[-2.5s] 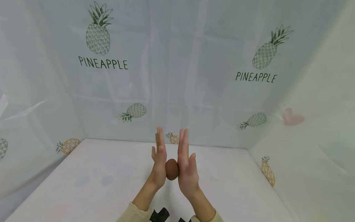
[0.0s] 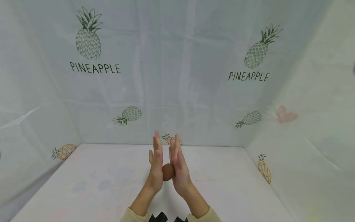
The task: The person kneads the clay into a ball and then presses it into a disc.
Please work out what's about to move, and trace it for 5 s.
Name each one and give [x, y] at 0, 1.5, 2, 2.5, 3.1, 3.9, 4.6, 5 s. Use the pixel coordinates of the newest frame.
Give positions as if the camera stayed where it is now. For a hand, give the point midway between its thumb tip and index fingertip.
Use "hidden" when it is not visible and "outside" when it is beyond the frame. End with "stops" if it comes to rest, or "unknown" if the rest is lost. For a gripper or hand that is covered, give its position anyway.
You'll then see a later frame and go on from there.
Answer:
brown clay ball: [168, 172] [170, 170] [161, 170] [175, 170] [170, 171] [175, 171] [167, 171] [164, 170]
left hand: [157, 143] [158, 142] [144, 136] [163, 144] [158, 142] [164, 145] [155, 141] [151, 139]
right hand: [179, 142] [182, 141] [174, 146] [190, 139] [181, 142] [189, 140] [176, 145] [175, 144]

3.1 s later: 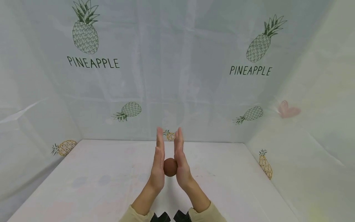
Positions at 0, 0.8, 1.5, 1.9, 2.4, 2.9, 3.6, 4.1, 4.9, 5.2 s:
brown clay ball: [170, 167] [175, 167] [166, 168] [164, 166] [179, 167] [175, 168] [163, 167] [177, 168] [165, 169] [163, 169]
left hand: [157, 139] [164, 141] [154, 137] [151, 135] [169, 144] [166, 143] [150, 134] [168, 143] [153, 136] [149, 134]
right hand: [181, 138] [189, 136] [176, 141] [175, 140] [194, 134] [185, 137] [175, 141] [193, 133] [176, 140] [175, 141]

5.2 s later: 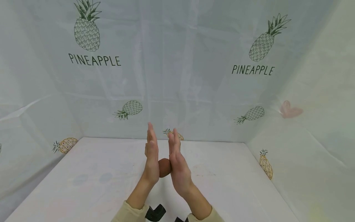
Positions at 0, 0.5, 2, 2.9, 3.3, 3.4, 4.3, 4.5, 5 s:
brown clay ball: [165, 168] [174, 167] [177, 167] [163, 167] [165, 166] [169, 166] [167, 169] [162, 170] [164, 169]
left hand: [151, 133] [164, 139] [167, 140] [148, 133] [152, 134] [157, 136] [155, 136] [147, 133] [153, 134]
right hand: [177, 140] [189, 135] [195, 133] [174, 141] [179, 139] [183, 138] [176, 139] [170, 141] [175, 142]

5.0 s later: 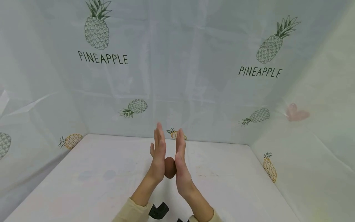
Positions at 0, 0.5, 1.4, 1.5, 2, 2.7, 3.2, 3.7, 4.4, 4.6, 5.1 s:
brown clay ball: [170, 168] [180, 167] [170, 167] [172, 167] [184, 168] [170, 168] [166, 166] [181, 168] [165, 168] [165, 167] [176, 166]
left hand: [160, 133] [173, 140] [159, 133] [161, 134] [178, 142] [160, 134] [152, 131] [174, 140] [152, 130] [151, 131] [167, 137]
right hand: [181, 141] [192, 135] [186, 139] [189, 138] [206, 132] [184, 139] [184, 139] [197, 133] [178, 140] [180, 141] [193, 135]

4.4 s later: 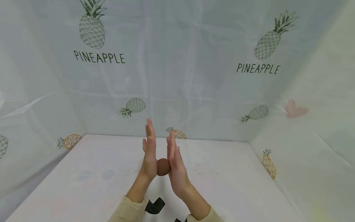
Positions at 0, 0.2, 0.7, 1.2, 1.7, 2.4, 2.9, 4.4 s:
brown clay ball: [163, 167] [163, 166] [174, 166] [179, 166] [166, 167] [184, 166] [173, 167] [171, 166]
left hand: [149, 129] [149, 130] [165, 136] [170, 138] [153, 131] [176, 141] [164, 135] [159, 133]
right hand: [176, 139] [178, 140] [190, 134] [193, 132] [180, 138] [201, 130] [186, 135] [182, 136]

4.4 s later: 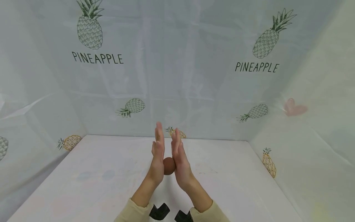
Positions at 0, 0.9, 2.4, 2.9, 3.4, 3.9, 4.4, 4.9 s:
brown clay ball: [169, 166] [180, 166] [179, 165] [165, 165] [173, 166] [182, 166] [167, 166] [166, 165]
left hand: [158, 133] [172, 140] [170, 139] [153, 131] [162, 135] [173, 140] [157, 132] [154, 131]
right hand: [180, 136] [196, 131] [193, 131] [177, 138] [188, 134] [198, 130] [178, 137] [179, 138]

